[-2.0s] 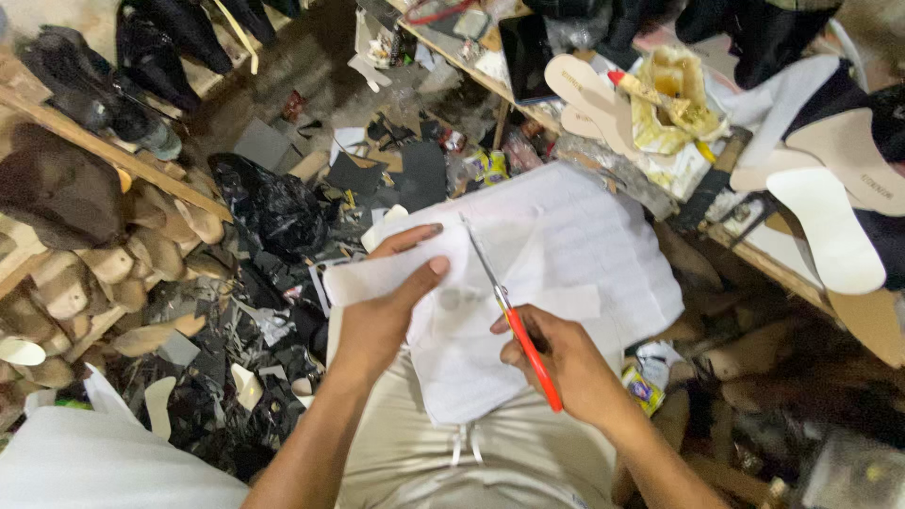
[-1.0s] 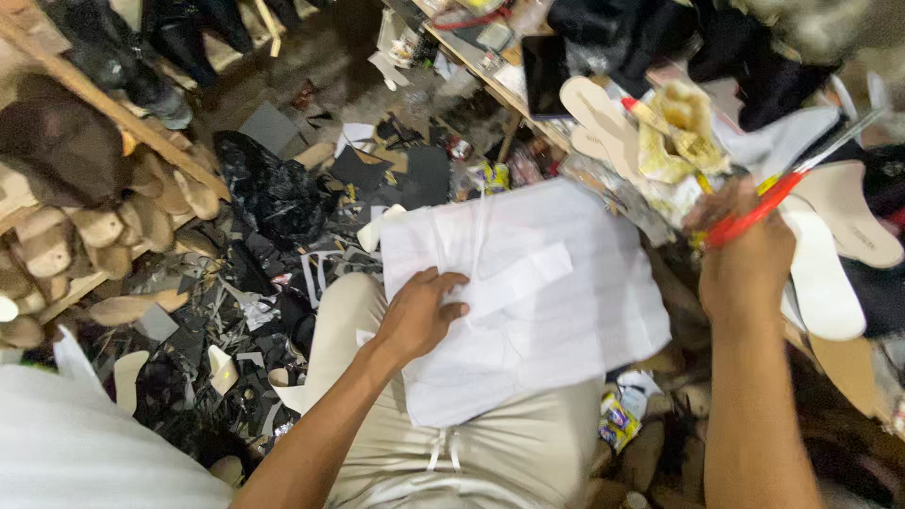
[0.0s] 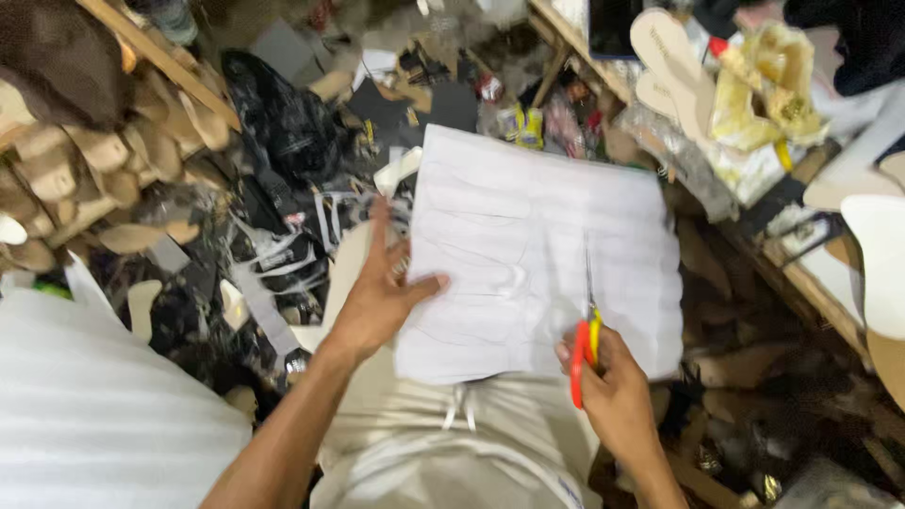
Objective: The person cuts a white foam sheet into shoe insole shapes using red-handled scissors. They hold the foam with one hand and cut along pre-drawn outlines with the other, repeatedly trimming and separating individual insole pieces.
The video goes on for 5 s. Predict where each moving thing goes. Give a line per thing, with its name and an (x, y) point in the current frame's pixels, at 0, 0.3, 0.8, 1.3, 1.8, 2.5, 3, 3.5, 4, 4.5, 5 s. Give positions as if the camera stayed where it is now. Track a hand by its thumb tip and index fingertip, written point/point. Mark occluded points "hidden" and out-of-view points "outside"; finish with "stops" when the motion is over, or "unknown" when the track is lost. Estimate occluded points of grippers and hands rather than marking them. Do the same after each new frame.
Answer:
red and yellow handled scissors: (590, 322) (594, 332) (548, 421) (538, 394) (519, 379) (496, 309) (488, 268) (479, 223) (554, 248) (614, 341) (513, 365)
large white foam sheet: (540, 257) (528, 232) (522, 252) (522, 264) (500, 270) (496, 280) (497, 285) (493, 282) (599, 227) stops
white foam panel with outlines: hidden hidden hidden hidden hidden hidden hidden hidden (414, 257) (495, 246) (519, 251)
left hand: (432, 277)/(400, 214) (434, 307)/(467, 270) (440, 296)/(416, 228) (448, 325)/(424, 259) (426, 327)/(407, 263) (416, 347)/(401, 280) (410, 351)/(394, 285) (402, 355)/(386, 284) (376, 269)/(275, 213) (435, 273)/(395, 243) (460, 303)/(436, 250)
right hand: (566, 353)/(575, 332) (572, 366)/(577, 348) (571, 433)/(532, 454) (551, 400)/(515, 436) (543, 369)/(491, 416) (506, 311)/(478, 344) (491, 265)/(464, 288) (479, 217)/(446, 231) (524, 301)/(521, 273) (595, 358)/(586, 338) (528, 390)/(479, 389)

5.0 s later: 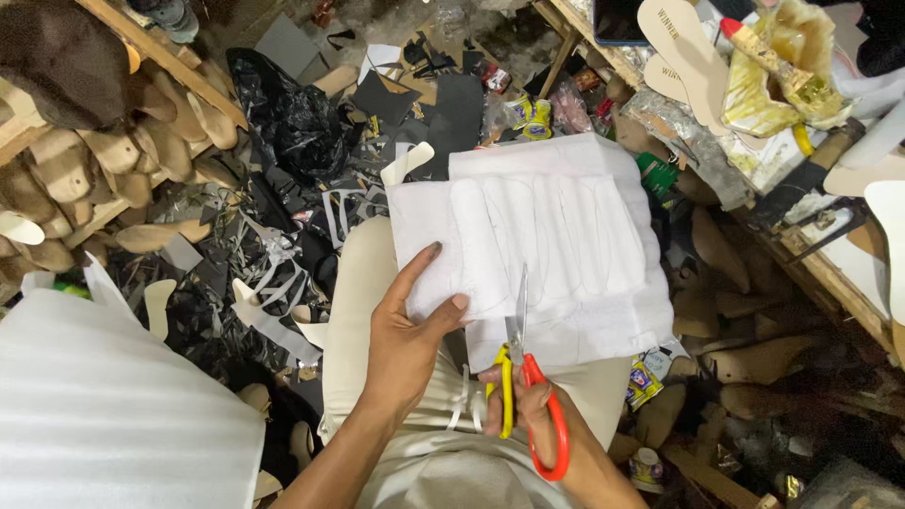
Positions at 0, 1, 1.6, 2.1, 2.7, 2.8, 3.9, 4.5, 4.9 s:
red and yellow handled scissors: (519, 361) (507, 313) (504, 285) (510, 268) (514, 347) (520, 340) (519, 339) (530, 330) (529, 319)
white foam panel with outlines: (516, 246) (502, 247) (516, 246) (596, 289) stops
white foam insole: hidden hidden hidden (448, 252) (488, 189) (510, 202) (501, 242) (558, 277) (555, 280)
left hand: (463, 299)/(439, 246) (438, 304)/(428, 249) (432, 303)/(427, 249) (433, 292)/(438, 245) (487, 281)/(467, 201) (498, 291)/(484, 209) (495, 292)/(481, 224) (508, 310)/(506, 252) (497, 324)/(502, 265)
right hand: (534, 386)/(485, 385) (537, 327)/(480, 362) (515, 291)/(481, 332) (515, 269)/(492, 317) (512, 408)/(486, 349) (512, 399)/(488, 342) (511, 389)/(499, 371) (527, 362)/(514, 378) (530, 356)/(518, 368)

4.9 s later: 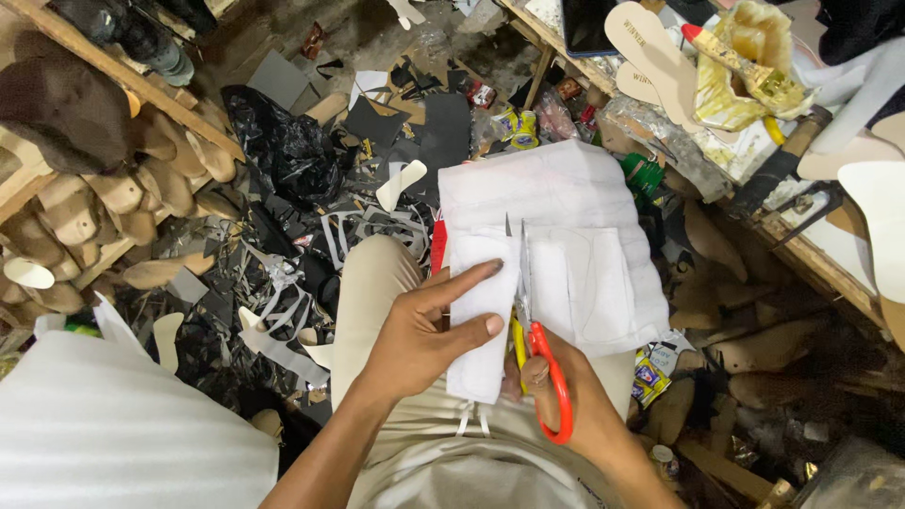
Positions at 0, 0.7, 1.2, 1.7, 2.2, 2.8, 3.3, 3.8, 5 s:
red and yellow handled scissors: (527, 322) (528, 328) (514, 310) (532, 328) (528, 333) (533, 357) (536, 313) (543, 306) (523, 312)
white foam insole: (481, 314) (420, 291) (425, 265) (446, 204) (481, 220) (486, 256) (502, 302) (470, 307) (443, 195)
left hand: (496, 329)/(496, 272) (397, 244)/(407, 191) (480, 275)/(475, 263) (461, 262)/(457, 224) (471, 256)/(462, 208) (471, 248)/(418, 174) (498, 284)/(480, 208) (485, 288)/(492, 216) (479, 241)/(465, 203)
right hand: (530, 358)/(522, 372) (538, 383)/(519, 366) (504, 348)/(486, 330) (536, 387)/(519, 362) (536, 389)/(514, 358) (528, 387)/(505, 342) (535, 352)/(521, 339) (543, 351)/(518, 335) (523, 357)/(509, 341)

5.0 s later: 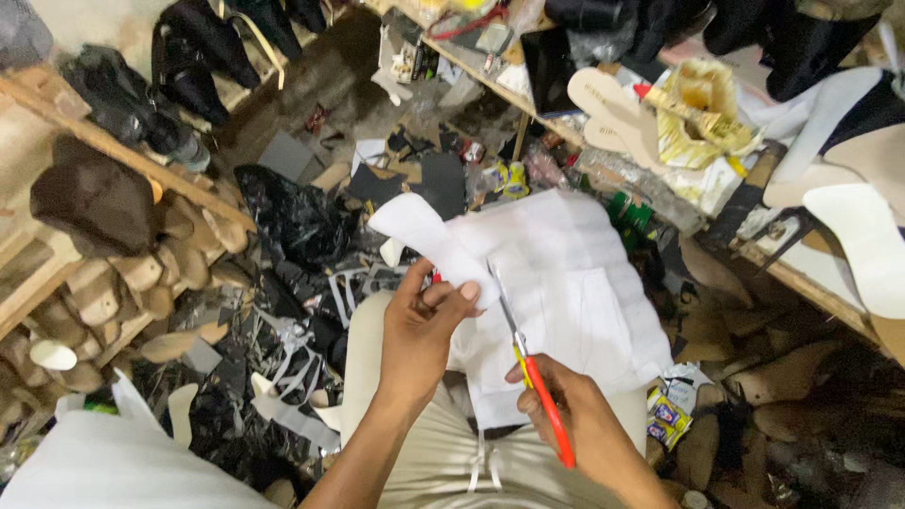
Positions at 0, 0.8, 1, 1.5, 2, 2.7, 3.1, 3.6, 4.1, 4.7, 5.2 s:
red and yellow handled scissors: (523, 353) (737, 234) (884, 118) (607, 266) (564, 291) (530, 360) (530, 363) (533, 365) (551, 380) (551, 353) (557, 359)
white foam insole: (434, 249) (678, 190) (829, 92) (782, 118) stops
white foam insole: hidden (478, 289) (478, 289) (445, 306) (484, 319) (438, 237) (472, 263) (482, 301) (500, 346) (485, 364) (442, 346)
left hand: (472, 288)/(457, 253) (511, 356)/(505, 300) (502, 330)/(508, 298) (423, 274)/(425, 253) (467, 271)/(452, 254) (453, 287)/(447, 244) (491, 310)/(475, 258) (503, 326)/(491, 269) (506, 340)/(497, 283) (498, 359)/(507, 306) (419, 283)/(450, 248)
right hand: (527, 399)/(512, 384) (658, 250)/(673, 247) (813, 127)/(850, 130) (577, 296)/(572, 278) (506, 371)/(516, 312) (522, 423)/(504, 369) (540, 422)/(505, 382) (534, 416)/(517, 403) (547, 403)/(527, 369) (547, 390)/(534, 389) (563, 405)/(548, 396)

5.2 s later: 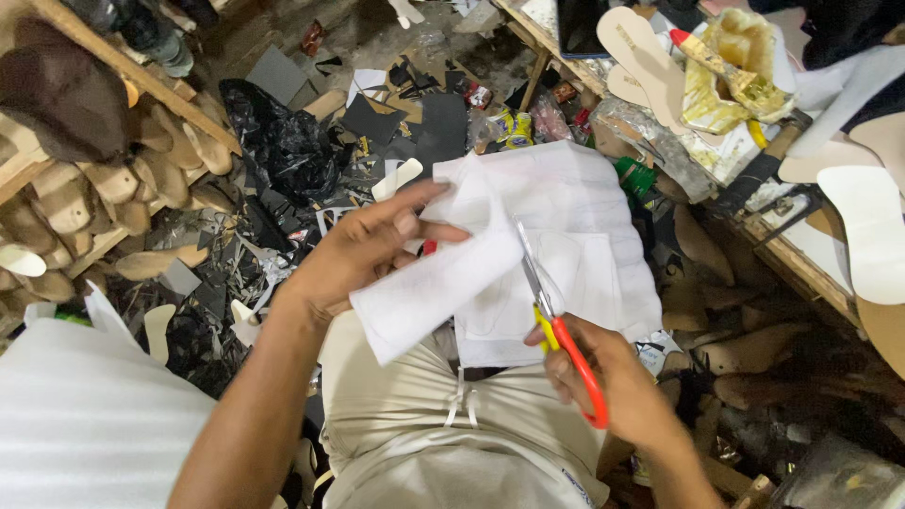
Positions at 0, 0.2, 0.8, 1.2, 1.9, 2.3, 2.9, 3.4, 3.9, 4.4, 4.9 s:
red and yellow handled scissors: (547, 314) (528, 305) (528, 297) (521, 314) (520, 326) (525, 336) (525, 340) (531, 300) (533, 304) (518, 311) (527, 295)
white foam insole: (436, 290) (442, 233) (431, 224) (483, 140) (497, 220) (486, 229) (529, 293) (503, 300) (452, 290) (429, 231) (447, 245)
left hand: (420, 221)/(454, 189) (490, 279)/(475, 220) (492, 250)/(481, 206) (472, 229)/(452, 170) (491, 266)/(479, 200) (487, 262)/(469, 187) (502, 276)/(493, 229) (491, 283)/(495, 241) (458, 266)/(466, 201) (470, 254)/(445, 191) (492, 259)/(487, 223)
right hand: (548, 358)/(533, 349) (513, 335)/(499, 328) (514, 334)/(495, 311) (519, 367)/(503, 336) (505, 352)/(498, 338) (516, 364)/(496, 332) (510, 346)/(509, 346) (517, 345)/(509, 323) (528, 342)/(512, 334) (513, 349)/(504, 337) (517, 323)/(510, 318)

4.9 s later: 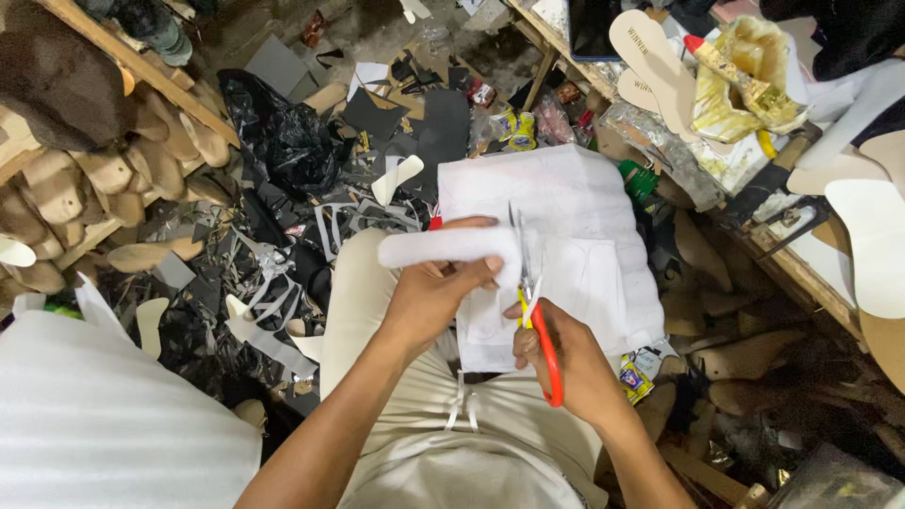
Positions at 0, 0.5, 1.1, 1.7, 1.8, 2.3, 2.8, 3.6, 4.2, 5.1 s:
red and yellow handled scissors: (530, 300) (556, 278) (797, 217) (615, 272) (653, 264) (541, 354) (525, 325) (515, 320) (529, 297) (516, 319)
white foam panel with outlines: (566, 290) (566, 290) (566, 290) (539, 296) (548, 271) (491, 172) (512, 213) (503, 242) (516, 266) (488, 203)
white foam insole: (452, 249) (441, 203) (733, 149) (879, 74) stops
left hand: (496, 263)/(492, 226) (469, 246)/(464, 210) (464, 252)/(457, 236) (498, 301)/(470, 235) (505, 289)/(467, 217) (464, 237)/(446, 183) (473, 278)/(466, 219) (462, 279)/(467, 232) (482, 304)/(493, 257) (497, 275)/(492, 206)
right hand: (519, 329)/(512, 322) (544, 304)/(534, 304) (718, 215)/(719, 207) (595, 282)/(621, 275) (614, 271)/(633, 266) (531, 388)/(518, 362) (523, 357)/(500, 352) (520, 345)/(493, 359) (528, 311)/(518, 342) (500, 357)/(495, 332)

